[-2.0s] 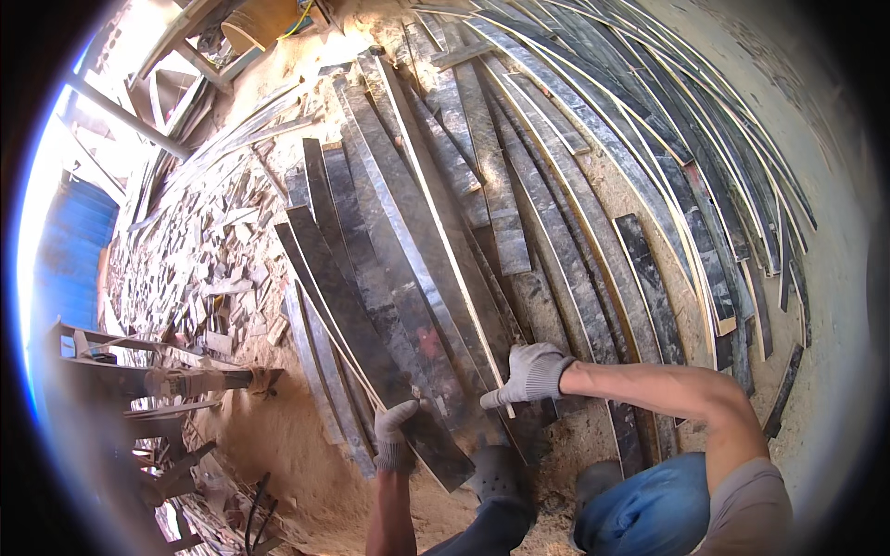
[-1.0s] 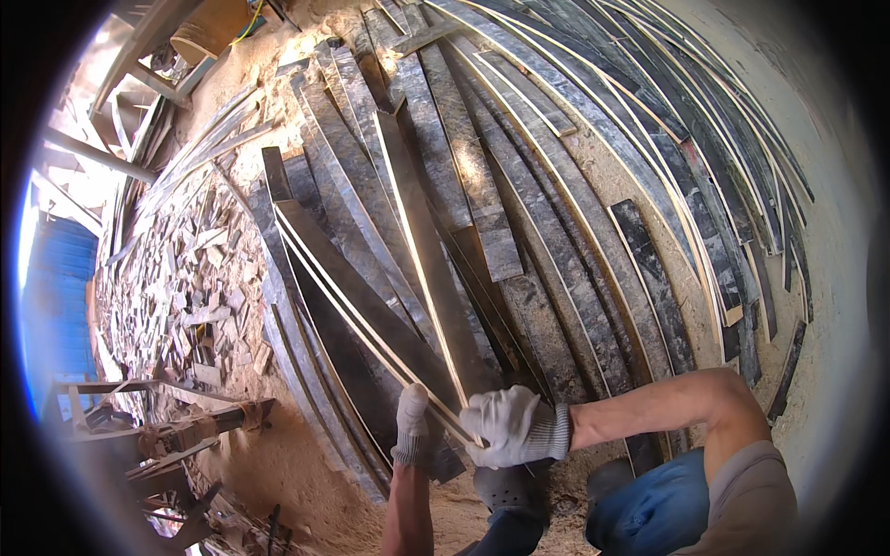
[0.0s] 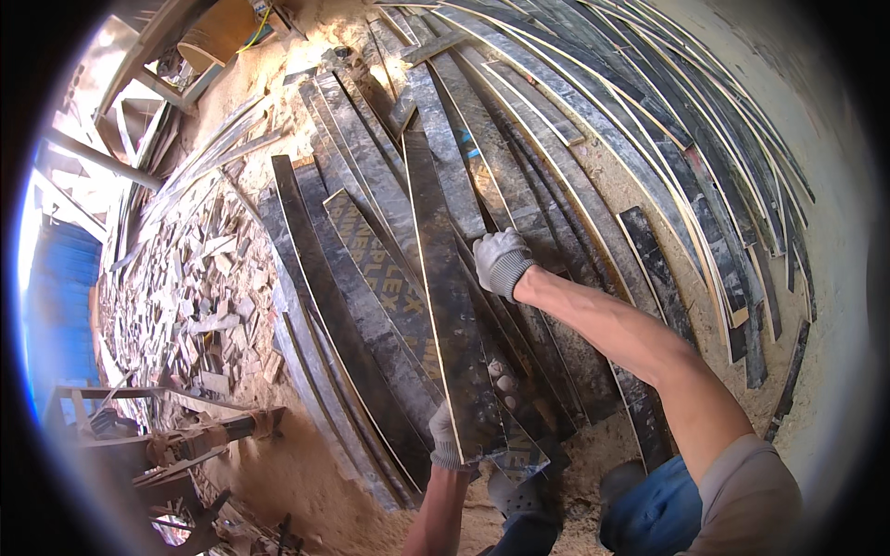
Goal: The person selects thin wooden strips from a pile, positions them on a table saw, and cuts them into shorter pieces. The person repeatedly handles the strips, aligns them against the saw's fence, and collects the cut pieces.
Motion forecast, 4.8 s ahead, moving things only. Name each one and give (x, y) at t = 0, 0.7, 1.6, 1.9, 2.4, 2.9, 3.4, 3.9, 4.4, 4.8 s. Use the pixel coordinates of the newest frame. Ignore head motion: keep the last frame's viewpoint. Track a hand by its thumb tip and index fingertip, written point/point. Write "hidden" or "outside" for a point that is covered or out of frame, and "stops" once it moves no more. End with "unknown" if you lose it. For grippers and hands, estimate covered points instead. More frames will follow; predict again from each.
bundle of dark plywood strips: (400, 313) (382, 312) (406, 337) (433, 343) (506, 362) (519, 369) (509, 364) (509, 353) (524, 349) (466, 413)
long dark plywood strip: (448, 292) (424, 304) (454, 321) (468, 300) hidden hidden hidden hidden hidden hidden
long grey plywood strip: (445, 150) (430, 151) (440, 159) (507, 322) (657, 404) hidden hidden hidden hidden hidden
shorter grey-black plywood strip: (661, 285) (661, 285) (661, 285) (661, 285) (661, 285) (661, 285) (639, 310) (576, 367) (583, 361) (713, 345)
left hand: (452, 389)/(481, 363) (400, 404)/(453, 367) (459, 455)/(482, 428) (508, 419)/(503, 401) (544, 447)/(532, 414) (554, 431)/(559, 417) (552, 438)/(561, 420) (552, 436)/(556, 419) (587, 431)/(571, 406) (489, 482)/(502, 475)
right hand: (484, 261)/(486, 246) (442, 209)/(469, 201) (480, 180)/(490, 189) (536, 374)/(536, 373) (550, 473)/(562, 436) (681, 376)/(705, 363) (658, 406)/(668, 363) (666, 393)/(686, 361) (643, 400)/(631, 349) (711, 417)/(696, 346)

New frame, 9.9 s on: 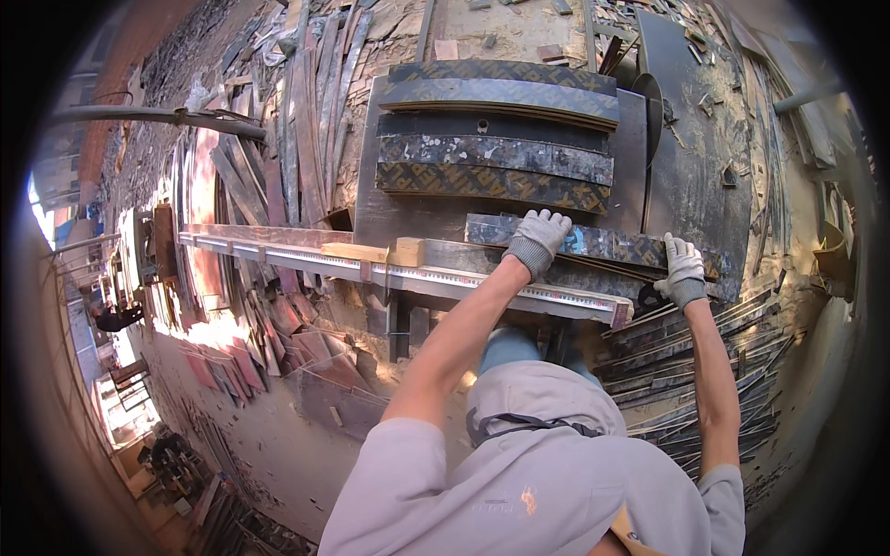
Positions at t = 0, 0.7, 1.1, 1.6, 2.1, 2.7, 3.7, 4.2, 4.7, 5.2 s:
bundle of dark plywood strips: (601, 247) (616, 255) (620, 254) (610, 248) (595, 254) (630, 277) (563, 282) (553, 280) (554, 281) (545, 281)
left hand: (548, 243)/(562, 226) (591, 241)/(593, 235) (648, 251)/(647, 243) (616, 244)/(617, 232) (593, 246)/(594, 234) (656, 280)/(650, 269) (568, 286)/(559, 261) (527, 281)/(522, 253) (503, 278)/(502, 251) (480, 271)/(481, 246)
right hand: (657, 287)/(671, 232) (684, 299)/(694, 247) (704, 285)/(709, 249) (700, 300)/(704, 255) (684, 299)/(690, 261) (700, 313)/(713, 286) (672, 300)/(674, 280) (649, 305)/(646, 271) (639, 301)/(630, 268) (667, 312)/(667, 273)

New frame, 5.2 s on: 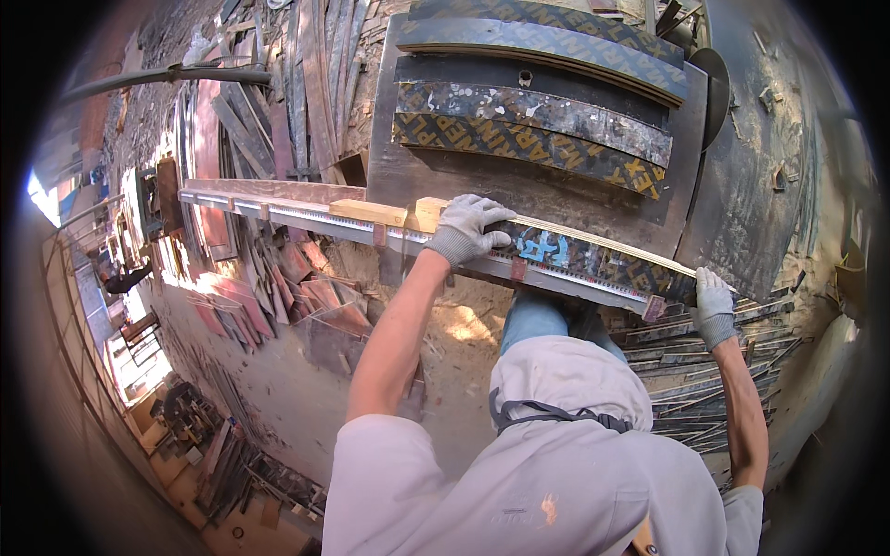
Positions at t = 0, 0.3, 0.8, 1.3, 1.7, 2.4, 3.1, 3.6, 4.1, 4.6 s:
bundle of dark plywood strips: (577, 256) (584, 258) (594, 259) (591, 258) (583, 253) (612, 227) (625, 209) (623, 209) (622, 203) (622, 197)
sliding saw table with ruler fence: (521, 181) (521, 181) (521, 181) (521, 181) (521, 181) (556, 145) (568, 125) (570, 125) stops
left hand: (508, 241)/(511, 213) (501, 238)/(503, 211) (507, 233)/(491, 212) (581, 253)/(564, 233) (584, 246)/(564, 226) (596, 215)/(575, 195) (599, 197)/(577, 177) (599, 195)/(576, 174) (599, 190)/(575, 169) (601, 184)/(577, 163)
right hand: (694, 304)/(701, 265) (696, 303)/(706, 260) (694, 301)/(696, 279) (693, 302)/(696, 283) (676, 295)/(698, 257) (627, 255)/(636, 226) (629, 233)/(642, 205) (632, 236)/(644, 206) (633, 233)/(645, 202) (633, 226)/(646, 196)

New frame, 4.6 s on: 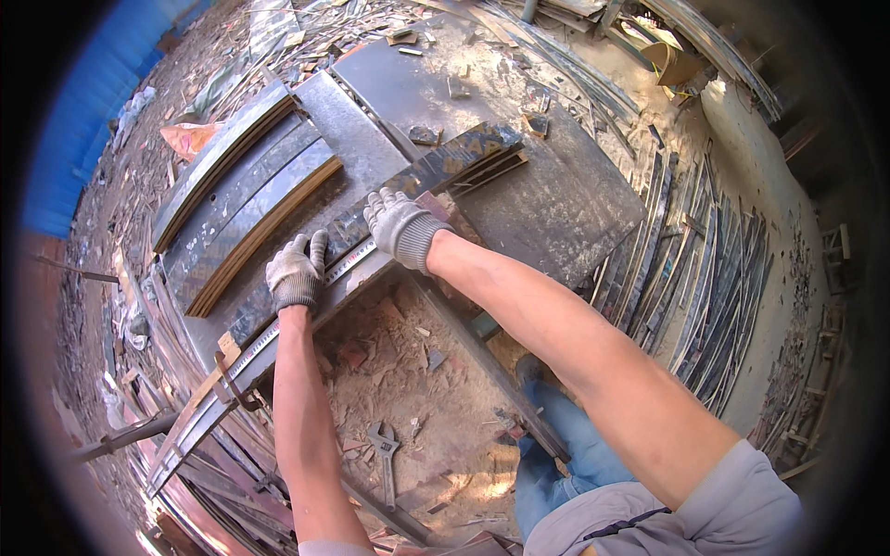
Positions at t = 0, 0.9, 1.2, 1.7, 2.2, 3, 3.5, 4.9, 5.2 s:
bundle of dark plywood strips: (355, 227) (334, 232) (335, 231) (390, 285) (442, 397) (369, 393) (310, 361) (286, 352) (308, 332)
shorter grey-black plywood strip: hidden hidden hidden hidden hidden (382, 412) (433, 414) (335, 372) (333, 368)
sliding saw table with ruler fence: (292, 229) (296, 224) (290, 226) (327, 283) (386, 414) stops
left hand: (323, 234)/(309, 246) (316, 228)/(301, 242) (314, 235)/(300, 248) (353, 301)/(342, 311) (443, 399)/(417, 399) (390, 432)/(365, 384) (319, 386)/(300, 347) (359, 419)/(304, 358) (353, 404)/(322, 371)
right hand: (386, 233)/(368, 205) (369, 224)/(361, 200) (365, 230)/(356, 206) (416, 312)/(404, 279) (514, 338)/(528, 306) (497, 298)/(498, 277) (557, 298)/(551, 307) (455, 284)/(451, 294) (475, 202)/(476, 147)

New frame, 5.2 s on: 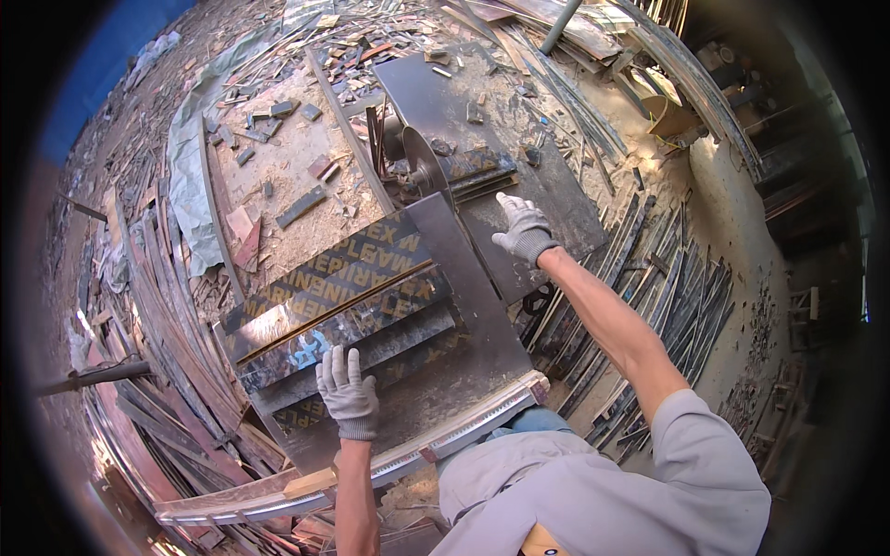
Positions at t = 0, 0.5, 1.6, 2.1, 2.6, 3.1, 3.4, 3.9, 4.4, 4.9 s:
bunch of short plywood offcuts: (480, 174) (466, 165) (499, 359) (503, 363) (509, 374) (511, 375) (512, 376) (514, 370) (499, 341) (491, 330)
sliding saw table with ruler fence: (389, 403) (389, 403) (389, 403) (389, 403) (389, 403) (389, 403) (389, 403) (389, 389) (380, 355) (373, 343)
left hand: (370, 381)/(355, 352) (461, 448)/(425, 436) (468, 364)/(463, 359) (497, 383)/(480, 361) (499, 395)/(489, 366) (513, 400)/(491, 367) (518, 407)/(490, 366) (507, 392)/(485, 364) (493, 356)/(481, 333) (479, 345)/(466, 319)
right hand: (491, 239)/(500, 195) (494, 181)/(485, 155) (528, 353)/(523, 325) (523, 362)/(521, 334) (537, 370)/(532, 344) (531, 365)/(527, 348) (530, 366)/(526, 348) (511, 403)/(499, 378) (485, 367)/(481, 340) (481, 354)/(476, 329)

